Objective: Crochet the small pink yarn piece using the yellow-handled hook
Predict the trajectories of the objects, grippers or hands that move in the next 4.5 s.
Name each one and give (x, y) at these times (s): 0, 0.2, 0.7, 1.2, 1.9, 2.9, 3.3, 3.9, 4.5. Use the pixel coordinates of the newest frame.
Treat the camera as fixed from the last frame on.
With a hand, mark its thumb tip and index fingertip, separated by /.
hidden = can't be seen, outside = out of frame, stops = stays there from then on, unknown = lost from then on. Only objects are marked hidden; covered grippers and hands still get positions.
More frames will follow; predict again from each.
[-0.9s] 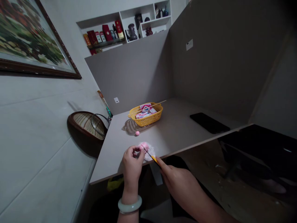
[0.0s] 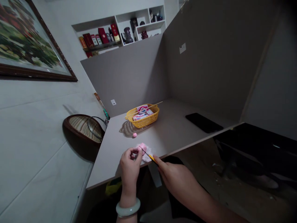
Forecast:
yellow-handled tool: (150, 156) (148, 155) (147, 154) (152, 160) (148, 155) (147, 153) (153, 162) (150, 156) (146, 153)
right hand: (163, 169)/(153, 157) (160, 166)/(150, 154) (158, 164)/(148, 152) (163, 172)/(153, 159) (157, 168)/(149, 154) (158, 166)/(148, 151) (168, 177)/(155, 161) (161, 168)/(152, 155) (160, 166)/(149, 152)

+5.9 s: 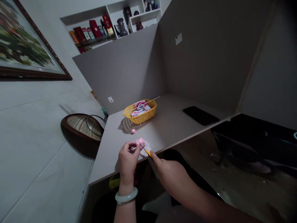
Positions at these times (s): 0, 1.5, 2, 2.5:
right hand: (161, 166)/(151, 151) (157, 160)/(148, 148) (156, 161)/(147, 147) (159, 162)/(149, 149)

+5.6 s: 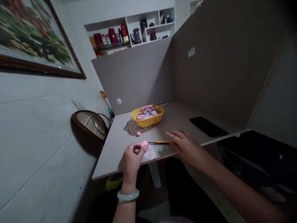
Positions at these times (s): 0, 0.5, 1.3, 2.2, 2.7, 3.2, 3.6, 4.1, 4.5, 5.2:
yellow-handled tool: hidden (163, 145) (155, 156) (151, 153) (149, 151) (148, 151) (148, 151) (147, 150) (147, 149) (149, 152)

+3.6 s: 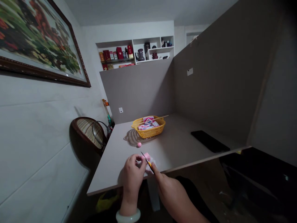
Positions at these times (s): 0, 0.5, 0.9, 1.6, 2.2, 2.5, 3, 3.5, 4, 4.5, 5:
yellow-handled tool: (149, 164) (149, 162) (149, 161) (151, 164) (151, 162) (156, 170) (151, 163) (150, 161) (153, 164) (169, 176) (165, 173)
larger pink piece: (146, 158) (146, 157) (146, 156) (147, 157) (147, 156) (147, 157) (147, 156) (146, 156) (148, 158) (152, 161) (152, 162)
left hand: (143, 158)/(142, 160) (144, 157)/(142, 159) (144, 156)/(143, 159) (145, 158)/(143, 159) (145, 157)/(143, 159) (145, 157)/(143, 159) (145, 157)/(143, 159) (145, 156)/(143, 159) (146, 159)/(144, 159) (148, 167)/(149, 165) (152, 165)/(152, 158)
right hand: (164, 183)/(151, 164) (164, 182)/(151, 162) (163, 179)/(151, 159) (165, 185)/(152, 164) (165, 180)/(152, 162) (169, 188)/(157, 169) (165, 181)/(153, 163) (164, 179)/(153, 161) (168, 184)/(156, 165) (184, 195)/(170, 175) (179, 191)/(165, 172)

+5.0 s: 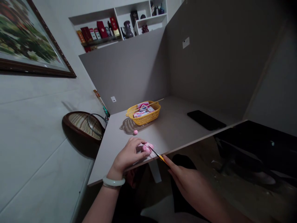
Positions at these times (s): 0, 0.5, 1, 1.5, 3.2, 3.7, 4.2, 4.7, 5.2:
yellow-handled tool: (161, 158) (160, 158) (158, 156) (156, 153) hidden hidden (163, 176) (155, 147) (153, 150)
larger pink piece: (148, 149) (147, 148) (146, 148) (144, 145) (142, 145) stops
left hand: (148, 151)/(148, 145) (147, 152)/(150, 146) (146, 152)/(147, 143) (144, 150)/(145, 142) (142, 150)/(143, 140) (143, 148)/(142, 140) (141, 149)/(141, 141) stops
right hand: (175, 172)/(162, 156) (172, 170)/(160, 159) (165, 163)/(159, 160) (164, 160)/(162, 162) unknown

